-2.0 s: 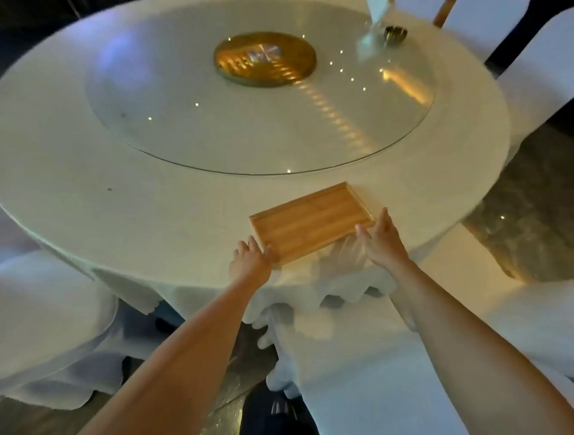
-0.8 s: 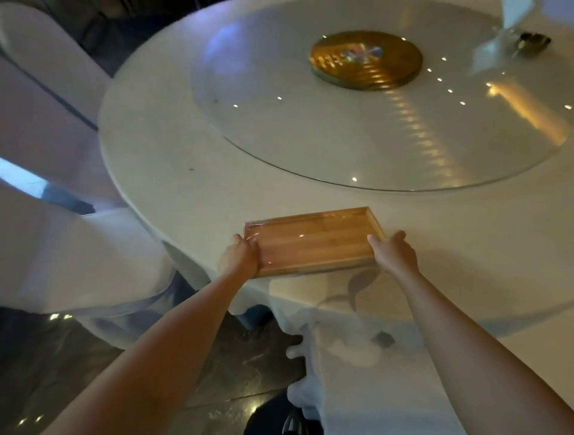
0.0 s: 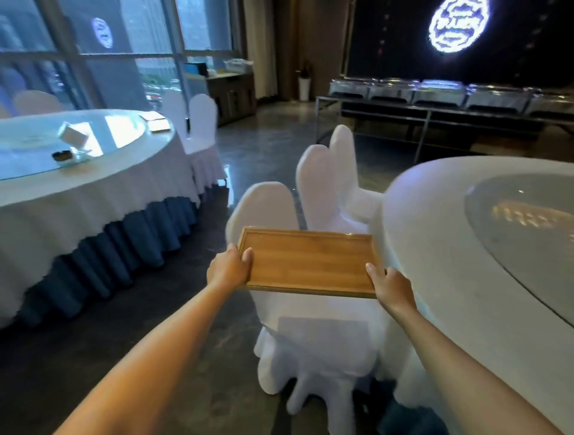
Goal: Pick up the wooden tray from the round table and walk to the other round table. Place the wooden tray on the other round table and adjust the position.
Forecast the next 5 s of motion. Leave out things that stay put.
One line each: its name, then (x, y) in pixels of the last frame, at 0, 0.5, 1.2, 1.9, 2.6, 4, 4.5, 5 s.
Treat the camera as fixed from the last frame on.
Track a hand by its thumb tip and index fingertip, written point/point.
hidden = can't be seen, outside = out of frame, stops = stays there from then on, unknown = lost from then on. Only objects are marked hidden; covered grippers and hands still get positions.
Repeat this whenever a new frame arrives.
wooden tray: (309, 262) (200, 201) (167, 143) (186, 120) (182, 111) (161, 121) stops
left hand: (248, 245)/(236, 255) (150, 199)/(143, 209) (134, 141)/(132, 150) (163, 119)/(162, 127) (163, 113)/(160, 118) (158, 130)/(161, 136) stops
right hand: (368, 263)/(375, 284) (241, 189)/(249, 201) (192, 137)/(201, 146) (204, 116)/(211, 122) (197, 107)/(201, 112) (160, 119)/(161, 123) stops

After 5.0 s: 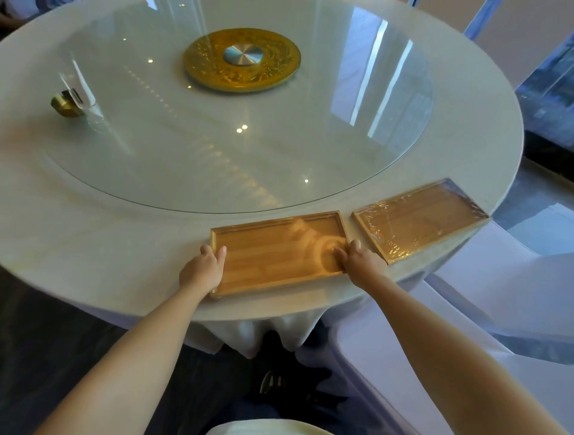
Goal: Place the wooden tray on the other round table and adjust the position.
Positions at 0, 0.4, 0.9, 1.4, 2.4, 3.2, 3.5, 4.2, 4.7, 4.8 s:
plastic-wrapped wooden tray: (421, 220) (421, 220) (409, 219) (407, 221) (330, 202) (275, 249) (275, 250) (277, 251) (295, 232) (309, 226)
left hand: (221, 245)/(205, 258) (219, 221)/(204, 232) (371, 219)/(345, 221) (365, 227)/(346, 247) (260, 196)/(249, 209) (207, 250)/(197, 260) (206, 253)/(196, 261) (217, 252)/(213, 264) (230, 223)/(224, 233) (247, 216)/(241, 227)
right hand: (338, 246)/(354, 251) (363, 220)/(369, 222) (457, 198)/(460, 195) (460, 205)/(469, 207) (387, 197)/(397, 213) (334, 234)/(346, 243) (333, 235)/(345, 244) (332, 236)/(337, 256) (355, 226)/(347, 241) (372, 223)/(364, 238)

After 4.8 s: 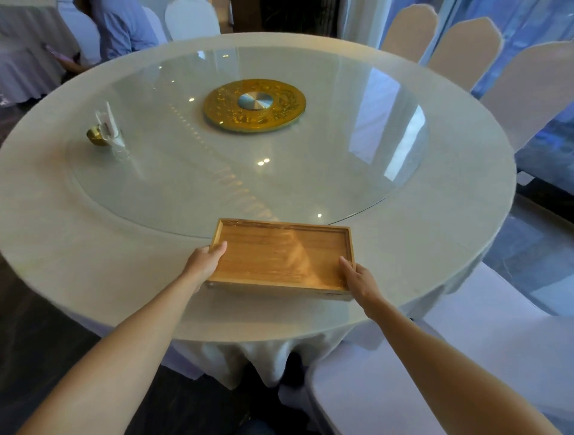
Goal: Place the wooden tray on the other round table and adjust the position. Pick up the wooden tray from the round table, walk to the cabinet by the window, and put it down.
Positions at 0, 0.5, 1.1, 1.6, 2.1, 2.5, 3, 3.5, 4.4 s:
wooden tray: hidden (386, 320) outside hidden hidden hidden hidden hidden hidden
wooden tray: hidden (382, 323) outside hidden hidden hidden hidden hidden hidden
plastic-wrapped wooden tray: (283, 256) (415, 290) outside hidden hidden hidden hidden hidden hidden
left hand: (225, 240)/(222, 249) (366, 236)/(353, 248) outside unknown
right hand: (341, 259)/(336, 273) (498, 352)/(474, 359) unknown

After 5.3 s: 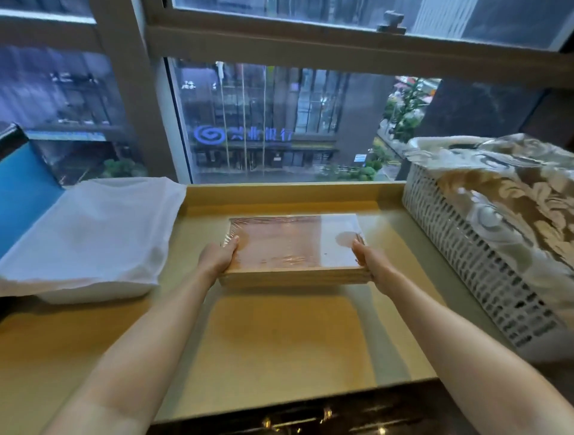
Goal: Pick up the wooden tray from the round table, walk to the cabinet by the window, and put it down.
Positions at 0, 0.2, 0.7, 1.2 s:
wooden tray: (295, 277) (297, 254) (292, 237) (291, 236)
wooden tray: (295, 283) (297, 258) (293, 241) (292, 240)
plastic-wrapped wooden tray: (295, 243) (293, 224) (289, 210) (289, 211)
left hand: (239, 235)/(226, 248) (244, 219)/(234, 235) (245, 204)/(238, 219) (245, 203)/(237, 216)
right hand: (351, 241)/(345, 255) (341, 219)/(338, 233) (330, 207)/(328, 220) (331, 206)/(329, 218)

